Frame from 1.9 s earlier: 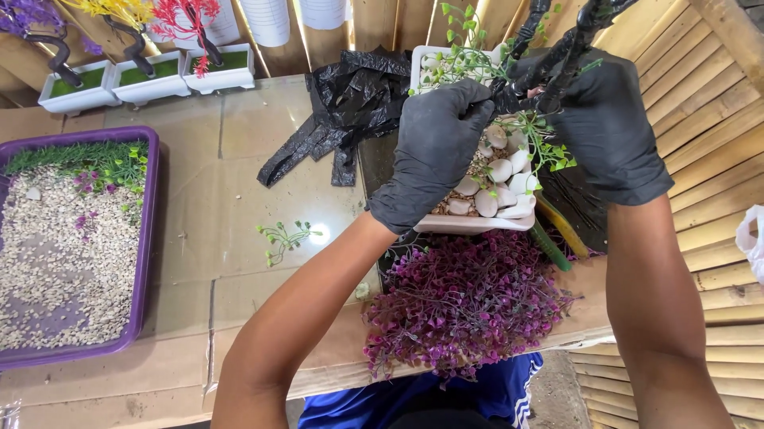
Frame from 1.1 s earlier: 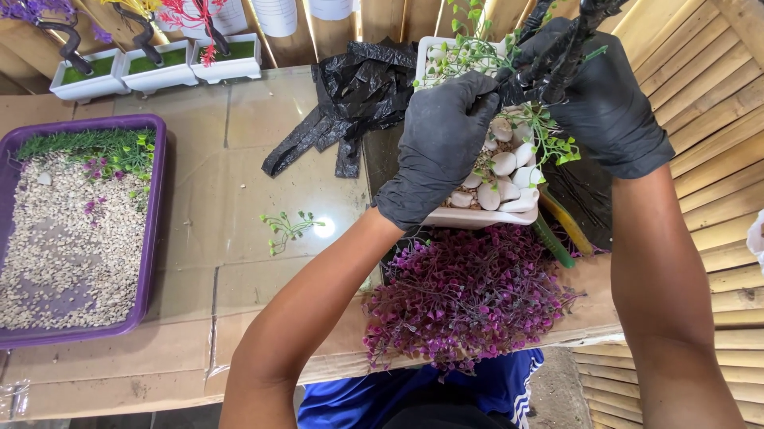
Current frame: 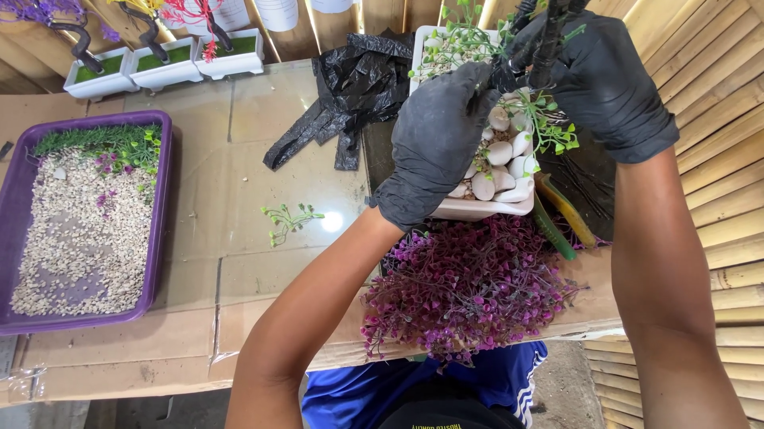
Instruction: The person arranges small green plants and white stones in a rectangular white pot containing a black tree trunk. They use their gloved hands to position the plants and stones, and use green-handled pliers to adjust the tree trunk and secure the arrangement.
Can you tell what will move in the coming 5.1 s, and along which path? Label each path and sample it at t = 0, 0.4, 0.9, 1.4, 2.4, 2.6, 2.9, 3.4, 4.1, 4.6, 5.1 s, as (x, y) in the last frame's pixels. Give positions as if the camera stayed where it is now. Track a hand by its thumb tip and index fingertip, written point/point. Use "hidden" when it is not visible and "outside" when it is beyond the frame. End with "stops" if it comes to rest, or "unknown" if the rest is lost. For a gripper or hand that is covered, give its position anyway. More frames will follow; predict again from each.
left hand: (496, 87)/(487, 63) (496, 89)/(490, 63) (492, 89)/(482, 69) (493, 91)/(486, 67) (496, 91)/(486, 65) (494, 92)/(479, 68) (494, 93)/(480, 73) (489, 92)/(476, 88) (491, 90)/(479, 80) (492, 92)/(483, 73) (495, 91)/(484, 87)
right hand: (525, 63)/(509, 59) (564, 60)/(522, 66) (567, 42)/(530, 62) (575, 59)/(575, 70) (578, 56)/(554, 55) (575, 62)/(554, 52) (576, 60)/(543, 56) (564, 71)/(557, 71) (542, 78)/(538, 75) (564, 93)/(546, 89) (530, 91)/(534, 101)

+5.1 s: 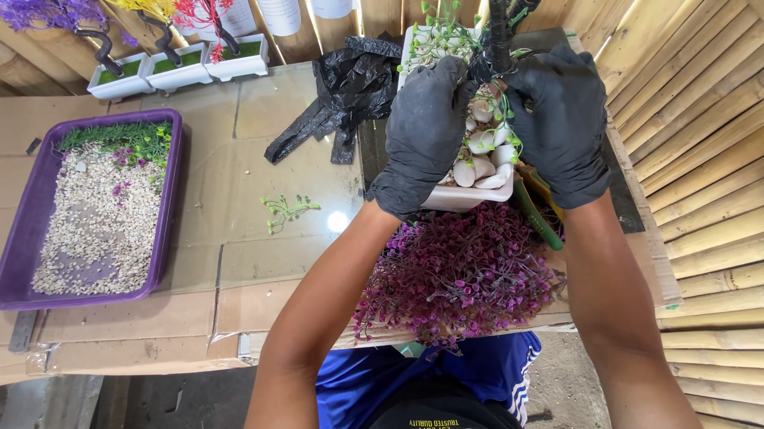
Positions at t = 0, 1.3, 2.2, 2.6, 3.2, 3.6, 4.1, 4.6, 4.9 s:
left hand: (470, 82)/(461, 78) (470, 79)/(469, 60) (470, 81)/(468, 58) (469, 81)/(468, 58) (470, 79)/(465, 57) (472, 79)/(467, 64) (470, 79)/(464, 68) (460, 80)/(459, 73) (454, 86)/(465, 62)
right hand: (505, 81)/(509, 91) (505, 107)/(514, 57) (486, 84)/(487, 64) (484, 91)/(510, 54) (484, 94)/(495, 36) (482, 91)/(505, 37) (479, 86)/(507, 45) (472, 80)/(498, 43) (476, 78)/(498, 42)

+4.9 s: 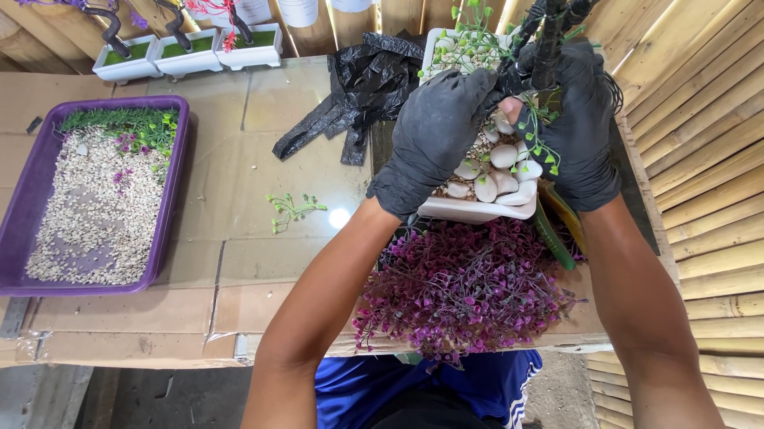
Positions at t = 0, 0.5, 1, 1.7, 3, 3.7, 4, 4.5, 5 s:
left hand: (478, 95)/(492, 71) (487, 98)/(491, 72) (497, 107)/(493, 74) (493, 88)/(496, 72) (493, 99)/(482, 69) (498, 114)/(493, 79) (497, 118)/(491, 72) (496, 115)/(501, 70) (489, 113)/(508, 67)
right hand: (505, 90)/(532, 53) (512, 99)/(570, 46) (506, 92)/(548, 53) (505, 97)/(546, 53) (503, 89)/(541, 64) (501, 92)/(544, 74) (500, 90)/(546, 74) (504, 100)/(536, 72) (501, 95)/(538, 72)

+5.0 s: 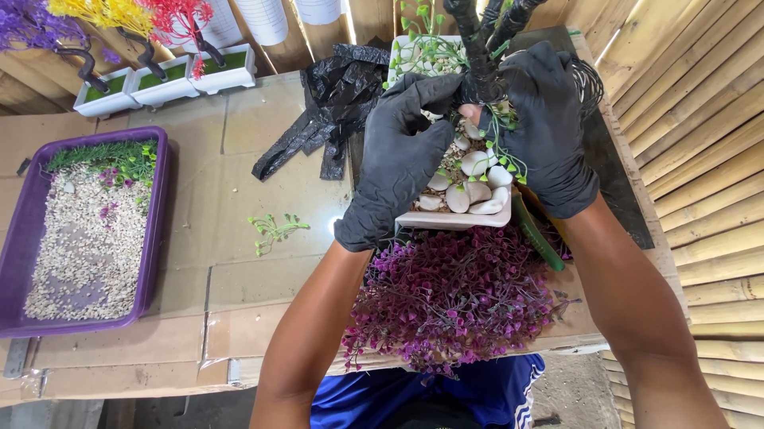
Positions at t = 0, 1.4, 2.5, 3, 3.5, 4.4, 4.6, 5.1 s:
green-handled pliers: (532, 219) (535, 205) (686, 191) (573, 163) (554, 156) (520, 153) (518, 150) (512, 154)
left hand: (447, 125)/(460, 76) (447, 115)/(454, 80) (444, 117)/(444, 82) (443, 112)/(447, 83) (433, 105)/(448, 83) (436, 109)/(448, 79) (435, 110)/(447, 79) (435, 108)/(449, 85)
right hand: (461, 103)/(497, 76) (535, 238)/(548, 227) (664, 252)/(669, 246) (572, 221)/(592, 209) (565, 214)/(584, 200) (526, 219)/(542, 203) (519, 219)/(537, 202) (514, 217)/(532, 197)

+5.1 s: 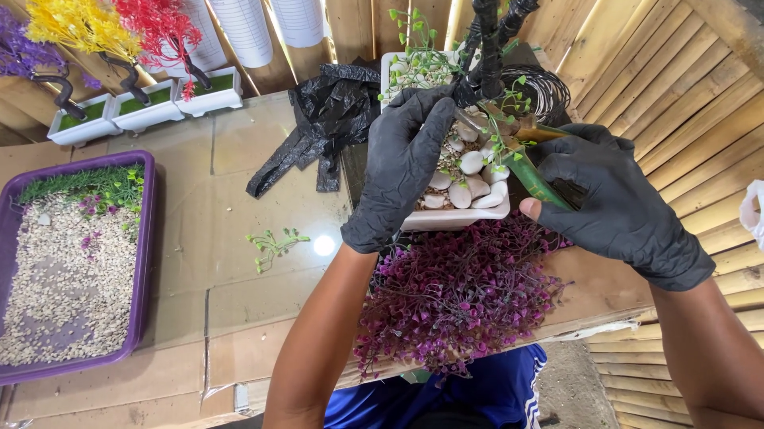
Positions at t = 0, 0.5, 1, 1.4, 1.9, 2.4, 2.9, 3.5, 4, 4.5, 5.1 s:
left hand: (445, 107)/(451, 89) (441, 107)/(451, 88) (440, 100)/(452, 86) (446, 100)/(457, 85) (457, 108)/(462, 87) (461, 108)/(463, 90) (463, 109)/(464, 89) (463, 94)/(461, 79) (454, 83)/(469, 80) (464, 76)/(463, 118) (472, 79)/(476, 97)
right hand: (521, 204)/(535, 185) (515, 206)/(534, 192) (522, 208)/(533, 184) (520, 206)/(547, 199) (525, 208)/(530, 186) (510, 212)/(526, 194) (516, 213)/(531, 188) (519, 213)/(533, 182) (523, 213)/(544, 200) (524, 216)/(539, 195) (521, 215)/(538, 185)

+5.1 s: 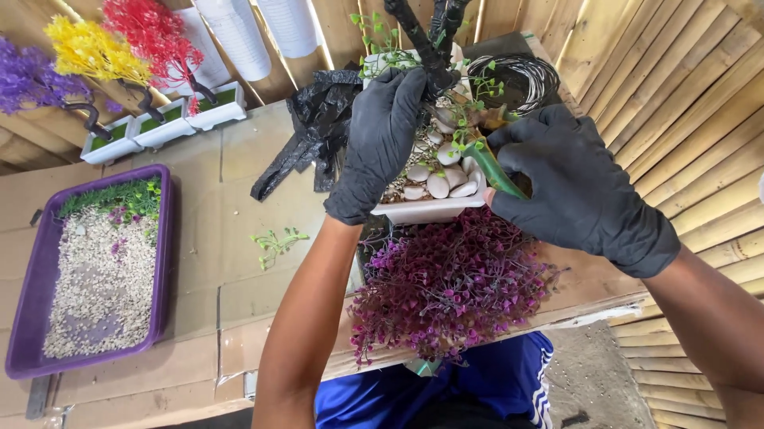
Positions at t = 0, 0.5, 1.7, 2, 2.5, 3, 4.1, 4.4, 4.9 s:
green-handled pliers: (480, 136) (479, 134) (477, 133) (484, 142) (601, 170) (529, 150) (498, 155) stops
small green plant sprig: (277, 244) (277, 244) (277, 244) (277, 244) (277, 244) (279, 235) (402, 111) (401, 66) (398, 69)
left hand: (417, 72)/(436, 89) (406, 72)/(423, 97) (408, 73)/(429, 76) (406, 103)/(411, 88) (371, 147)/(380, 138) (292, 229)/(283, 215) (373, 119)/(370, 120) (385, 113)/(391, 90) (394, 107)/(392, 88)
right hand: (490, 199)/(507, 169) (489, 201)/(506, 175) (485, 201)/(497, 166) (497, 208)/(511, 185) (617, 229)/(634, 222) (529, 181)/(545, 167) (458, 115)/(463, 75) (439, 90)/(451, 69) (434, 96)/(453, 72)

